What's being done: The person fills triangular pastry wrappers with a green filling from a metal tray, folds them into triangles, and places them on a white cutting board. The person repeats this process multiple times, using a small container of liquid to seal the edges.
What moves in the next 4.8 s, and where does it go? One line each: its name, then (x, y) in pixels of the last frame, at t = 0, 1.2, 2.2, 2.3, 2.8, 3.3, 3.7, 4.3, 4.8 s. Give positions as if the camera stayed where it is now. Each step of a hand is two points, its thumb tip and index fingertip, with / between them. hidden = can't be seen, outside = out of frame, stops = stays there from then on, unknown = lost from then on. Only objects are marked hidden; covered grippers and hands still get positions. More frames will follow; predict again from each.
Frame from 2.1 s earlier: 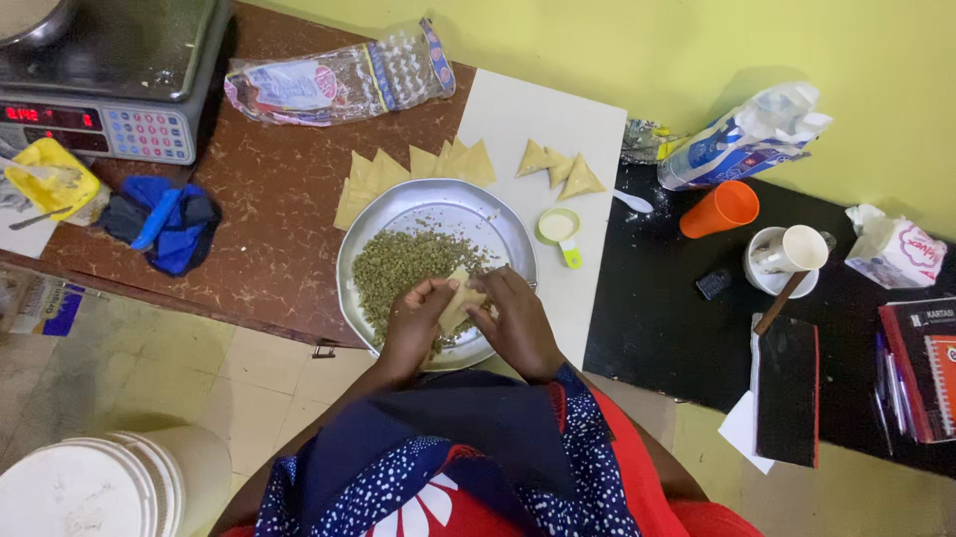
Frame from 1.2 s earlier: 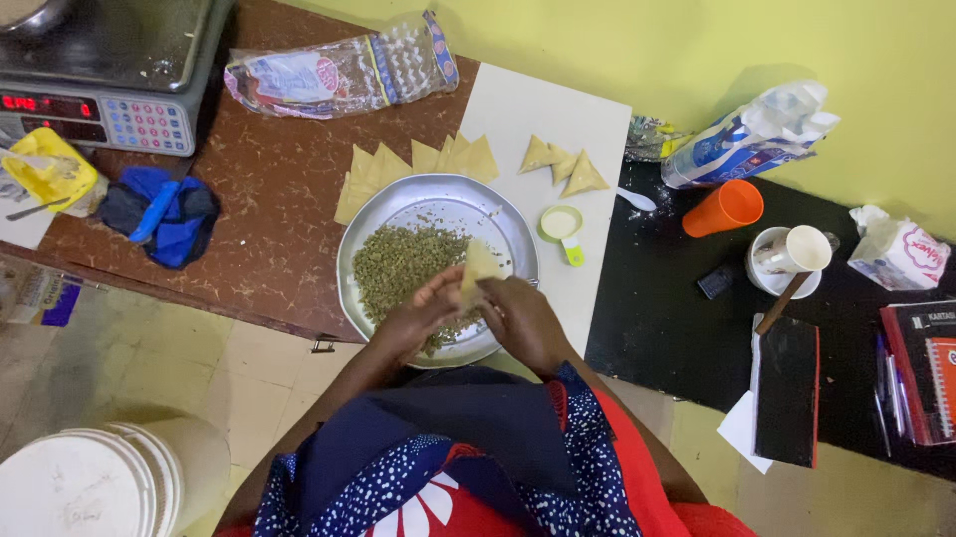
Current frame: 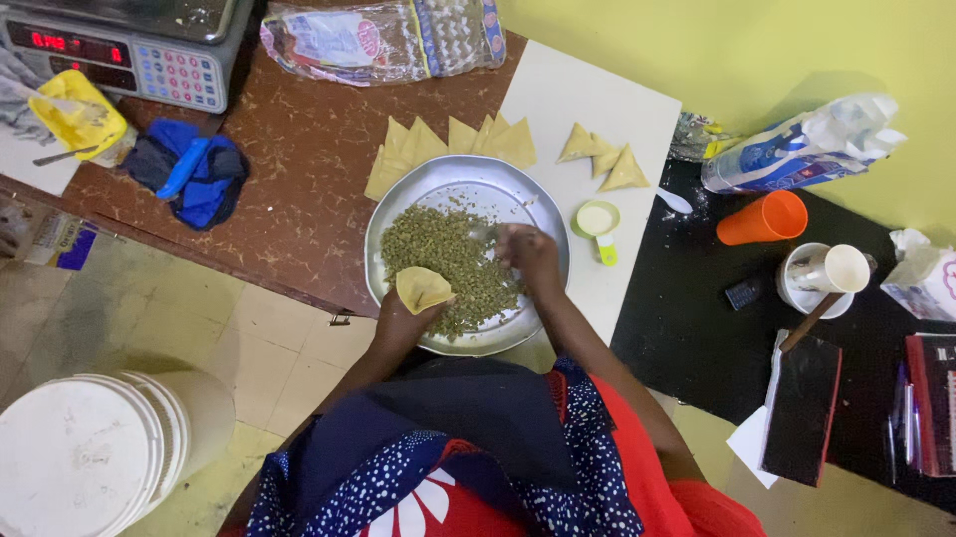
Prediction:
triangular pastry wrapper: (423, 289) (460, 264) (416, 271) (423, 271) (457, 278) (458, 273) (466, 286) (457, 272) (456, 275)
metal spoon: (485, 236) (477, 282) (496, 263) (506, 255) (483, 284) (480, 280) (484, 288) (501, 298) (498, 296)
left hand: (448, 302)/(429, 281) (483, 296)/(477, 272) (450, 283)/(428, 265) (453, 283)/(433, 265) (482, 307)/(470, 275) (483, 311)/(475, 278) (483, 327)/(482, 290) (474, 296)/(465, 268) (471, 296)/(462, 264)
right hand: (518, 232)/(509, 226) (490, 281)/(475, 274) (517, 255)/(499, 255) (529, 247)/(509, 247) (491, 286)/(479, 281) (499, 282)/(486, 274) (499, 283)/(484, 276) (502, 298)/(495, 290) (505, 303)/(498, 297)

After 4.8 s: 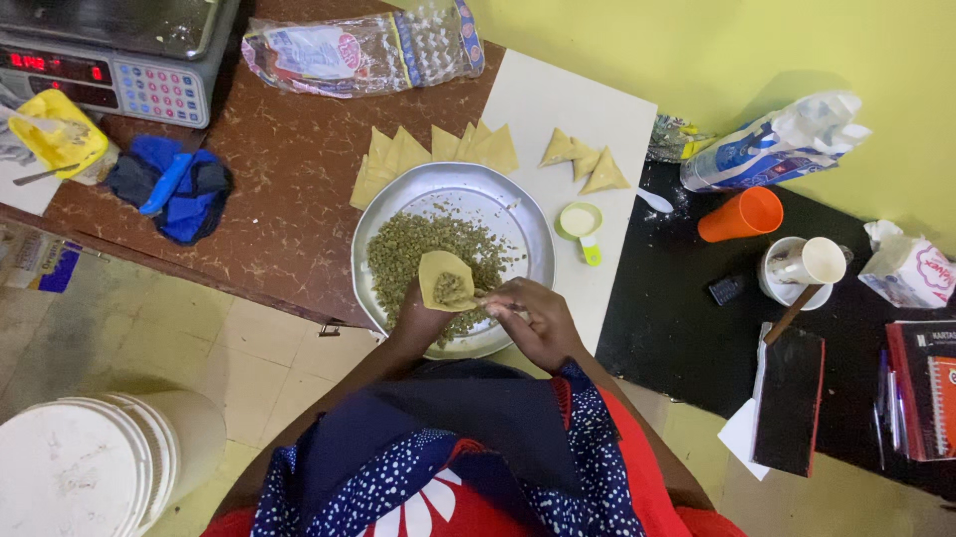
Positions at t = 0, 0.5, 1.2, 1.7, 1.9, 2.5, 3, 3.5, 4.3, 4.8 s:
triangular pastry wrapper: (445, 282) (445, 278) (405, 272) (405, 272) (408, 272) (436, 260) (410, 259) (439, 271) (449, 282) (452, 289)
metal spoon: (485, 300) (489, 294) (506, 260) (478, 270) (491, 260) (493, 246) (479, 281) (478, 261) (484, 293) (481, 299)
left hand: (460, 302)/(451, 270) (469, 304)/(455, 271) (430, 294)/(417, 265) (428, 295)/(418, 264) (424, 295)/(416, 261) (453, 298)/(453, 268) (427, 291)/(424, 262) (454, 297)/(454, 268) (465, 310)/(469, 280) (471, 308)/(468, 280)
right hand: (492, 306)/(485, 300) (502, 295)/(494, 292) (538, 253)/(521, 253) (496, 264)/(481, 263) (513, 256)/(496, 253) (538, 258)/(521, 248) (497, 277)/(483, 273) (517, 266)/(499, 258) (516, 297)/(499, 288) (510, 308)/(498, 300)

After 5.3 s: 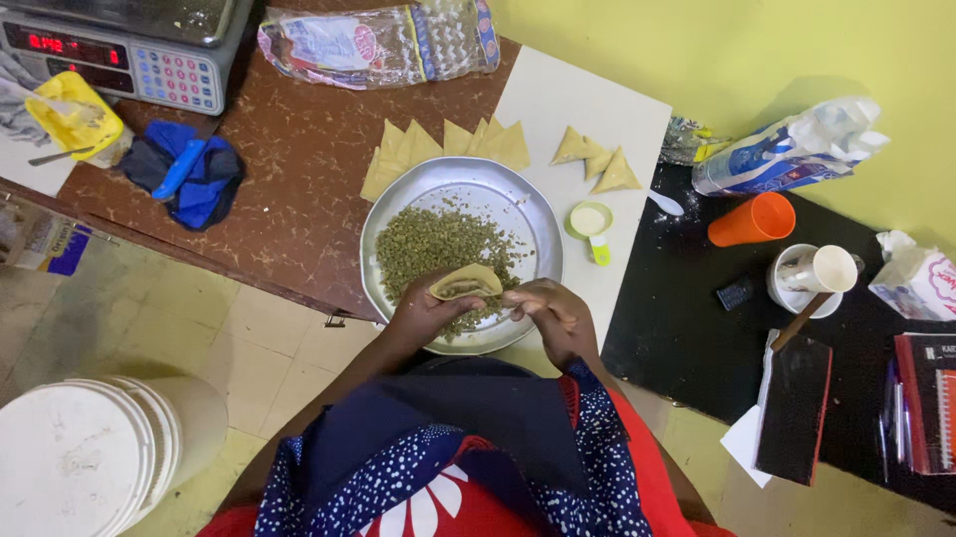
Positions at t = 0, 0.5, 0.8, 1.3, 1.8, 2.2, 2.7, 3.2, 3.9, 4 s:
triangular pastry wrapper: (465, 282) (446, 251) (455, 266) (484, 282) (494, 271) (491, 278) (496, 279) (486, 266) stops
metal spoon: (497, 295) (537, 281) (525, 290) hidden hidden hidden hidden hidden hidden hidden
left hand: (485, 308)/(481, 275) (464, 286)/(464, 258) (464, 291)/(465, 266) (488, 307)/(490, 272) (489, 290)/(492, 252) (496, 297)/(501, 257) (498, 297)/(503, 277) (489, 291)/(499, 276) stops
right hand: (524, 303)/(509, 292) (574, 274)/(551, 266) (547, 294)/(546, 286) (520, 279)/(527, 261) (497, 293)/(497, 271) (498, 292)/(490, 281) (490, 297)/(496, 286) (510, 287)/(514, 272) (500, 287)/(502, 281) (501, 291)/(506, 274)

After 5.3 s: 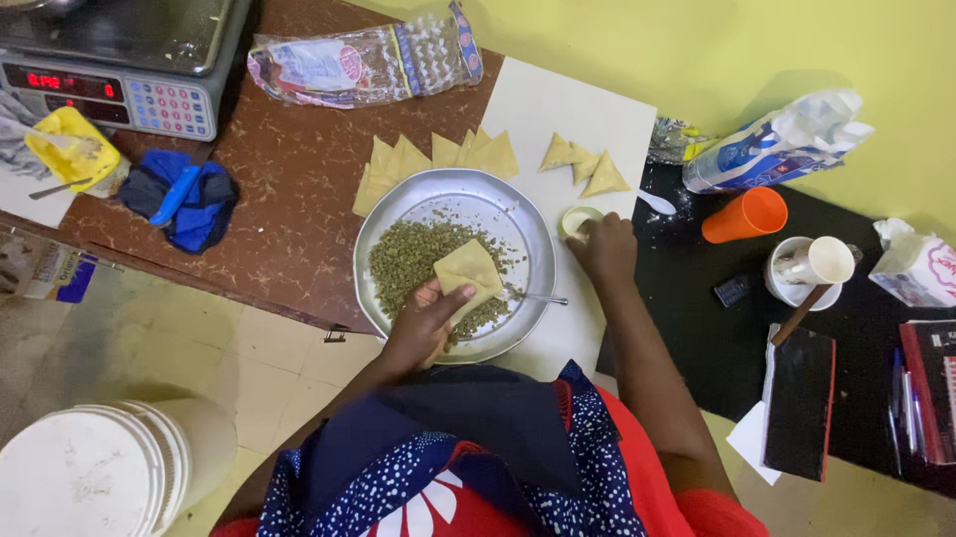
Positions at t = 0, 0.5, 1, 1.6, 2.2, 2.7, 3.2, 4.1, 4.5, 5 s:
triangular pastry wrapper: (468, 276) (468, 277) (472, 282) (479, 304) (479, 309) (476, 300) (476, 300) (480, 293) stops
left hand: (477, 285)/(472, 280) (478, 278)/(474, 272) (484, 288)/(482, 278) (480, 312)/(483, 299) (478, 322)/(485, 306) (480, 314)/(482, 303) (484, 309)/(483, 297) (486, 303)/(491, 293) stops
right hand: (569, 240)/(584, 233) (536, 296)/(496, 274) (552, 295)/(511, 282) (540, 345)/(517, 278) (542, 279)/(538, 241) (563, 235)/(566, 229) (531, 334)/(494, 268) (517, 262)/(522, 234) (490, 305)/(495, 263) (488, 317)/(483, 272)

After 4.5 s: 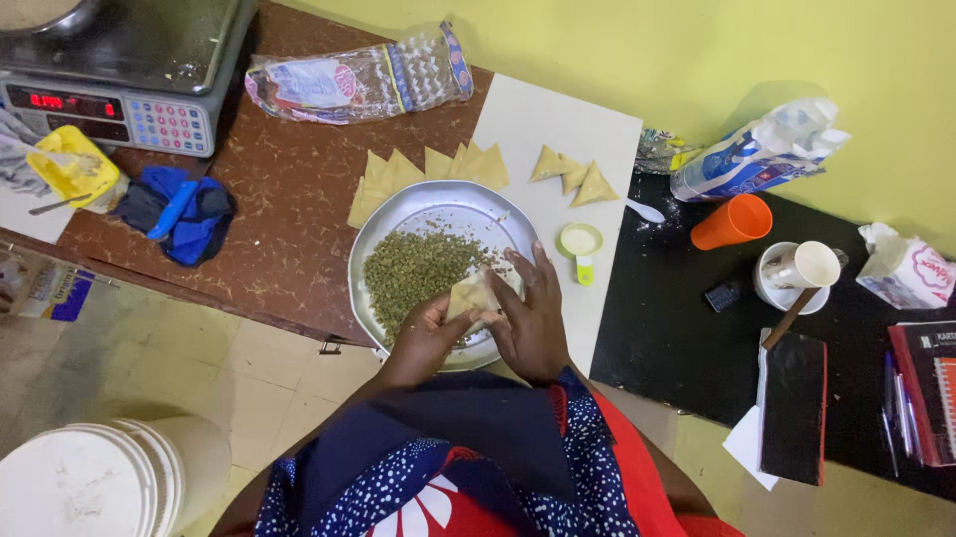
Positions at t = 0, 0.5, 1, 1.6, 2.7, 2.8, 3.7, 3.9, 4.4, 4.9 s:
triangular pastry wrapper: (472, 300) (471, 299) (473, 300) (470, 301) (467, 280) (474, 287) (475, 317) (475, 317) (480, 310) (484, 318)
left hand: (480, 310)/(484, 304) (479, 308)/(484, 303) (481, 309)/(481, 296) (478, 306)/(477, 282) (457, 300)/(448, 276) (467, 310)/(456, 286) (459, 299)/(467, 289) (459, 298)/(464, 292) (460, 292)/(466, 288) (470, 291)/(476, 288)
right hand: (481, 313)/(485, 272) (478, 324)/(473, 280) (576, 259)/(573, 256) (485, 286)/(485, 282) (483, 276)/(476, 274) (473, 289)/(476, 276) (481, 311)/(474, 299) (478, 311)/(474, 299) (484, 313)/(480, 290) (486, 310)/(481, 300)

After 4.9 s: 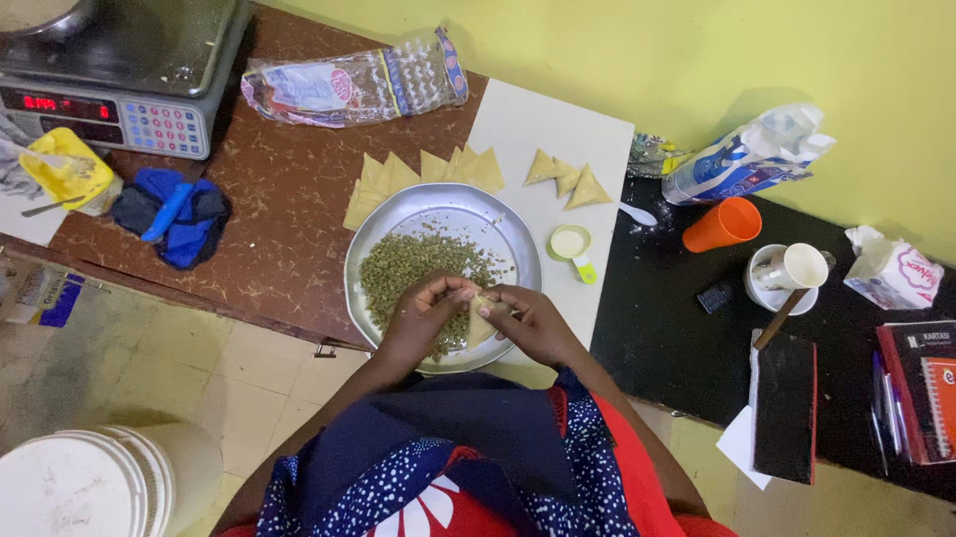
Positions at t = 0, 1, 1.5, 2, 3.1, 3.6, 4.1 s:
triangular pastry wrapper: (481, 318) (494, 300) (484, 298) (489, 294) (495, 288) (543, 209) hidden
left hand: (468, 290)/(474, 288) (466, 291)/(468, 279) (460, 285)/(465, 279) (459, 282)/(465, 274) (442, 284)/(460, 277) (397, 263)/(430, 264) (361, 287)/(388, 277)
right hand: (483, 309)/(478, 300) (497, 303)/(493, 279) (485, 309)/(476, 285) (487, 309)/(467, 289) (506, 294)/(512, 266) (546, 218)/(562, 200) (490, 175)/(504, 163)

